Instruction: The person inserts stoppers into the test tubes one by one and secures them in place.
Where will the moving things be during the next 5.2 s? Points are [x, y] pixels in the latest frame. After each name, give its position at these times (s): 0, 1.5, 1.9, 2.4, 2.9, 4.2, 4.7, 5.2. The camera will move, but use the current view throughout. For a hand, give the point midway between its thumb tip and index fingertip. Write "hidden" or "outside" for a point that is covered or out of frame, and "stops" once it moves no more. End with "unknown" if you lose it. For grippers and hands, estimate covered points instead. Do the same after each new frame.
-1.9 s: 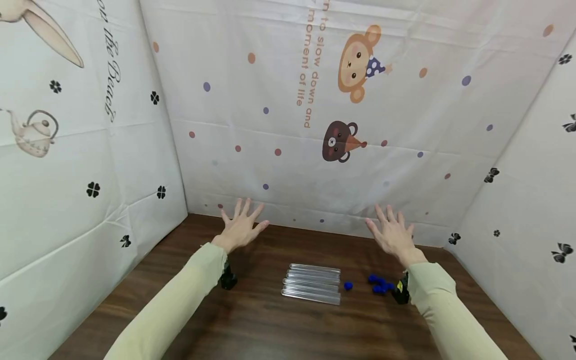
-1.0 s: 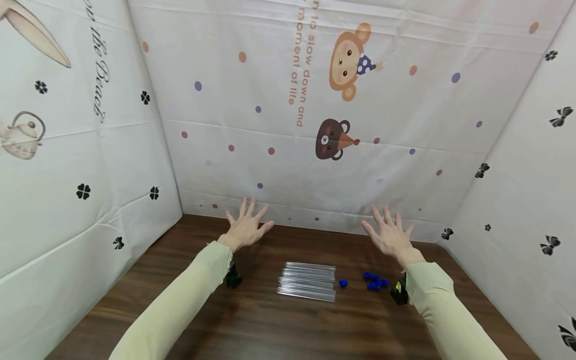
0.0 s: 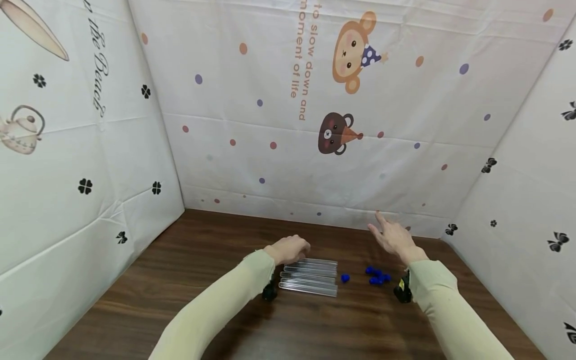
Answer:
clear test tube: [312, 261] [307, 253] [297, 244] [291, 241] [294, 242] [298, 241] [301, 242] [304, 240]
blue stopper: [345, 278] [345, 278] [345, 278] [345, 278] [343, 277] hidden [342, 240] [335, 239]
left hand: [308, 258] [305, 255] [297, 249] [292, 245] [297, 247] [298, 245] [301, 246] [304, 245]
right hand: [376, 219] [369, 247] [364, 260] [348, 276] [345, 280] [348, 249] [346, 243] [340, 242]

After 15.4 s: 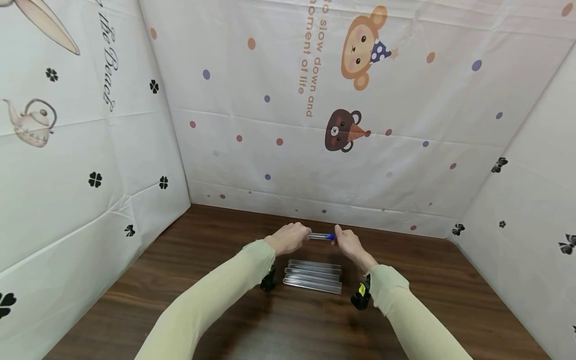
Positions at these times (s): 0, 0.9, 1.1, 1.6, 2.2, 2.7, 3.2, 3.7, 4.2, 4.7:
clear test tube: [307, 235] [284, 226] [277, 224] [265, 222] [248, 227] [239, 228] [232, 229] [228, 237] [225, 241] [225, 246]
blue stopper: [331, 237] [305, 220] [296, 216] [280, 208] [261, 207] [251, 209] [244, 212] [239, 220] [236, 224] [236, 229]
left hand: [307, 240] [284, 233] [278, 230] [265, 226] [250, 228] [242, 228] [236, 230] [231, 237] [229, 241] [229, 244]
right hand: [338, 237] [353, 237] [355, 237] [365, 237] [373, 238] [376, 239] [379, 239] stops

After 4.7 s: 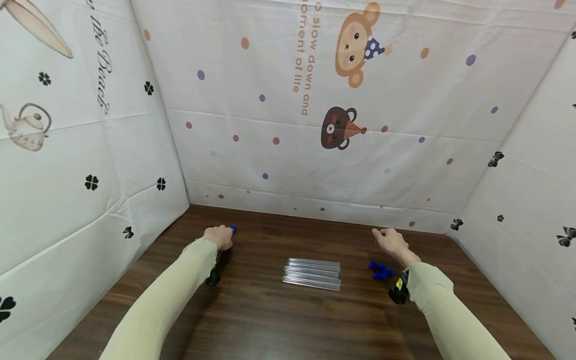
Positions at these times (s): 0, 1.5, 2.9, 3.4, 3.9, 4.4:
clear test tube: [314, 261] [314, 261] [315, 261] [315, 258] [315, 258] [311, 249]
blue stopper: [373, 265] [373, 265] [372, 265] [372, 265] [370, 261] [371, 248]
left hand: [227, 244] [260, 235] [311, 266] [314, 265] [316, 264] [311, 253]
right hand: [379, 239] [376, 262] [378, 265] [378, 268] [375, 265] [375, 255]

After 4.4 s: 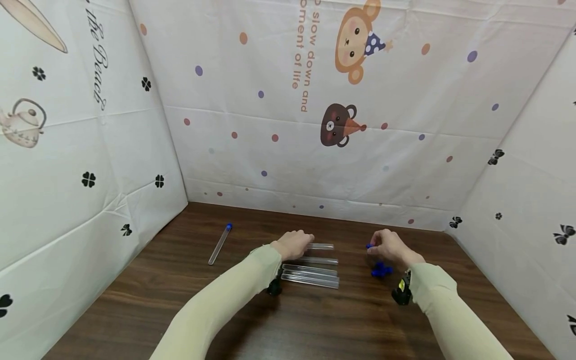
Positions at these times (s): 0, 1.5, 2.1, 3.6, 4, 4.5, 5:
clear test tube: [310, 246] [301, 234] [300, 234] [309, 231] stops
blue stopper: [370, 246] [367, 229] [365, 226] [348, 228] [344, 229] [340, 231] [338, 233]
left hand: [310, 250] [302, 238] [302, 238] [312, 234] stops
right hand: [373, 253] [371, 233] [367, 229] [352, 229] [349, 231] [345, 232] [341, 234]

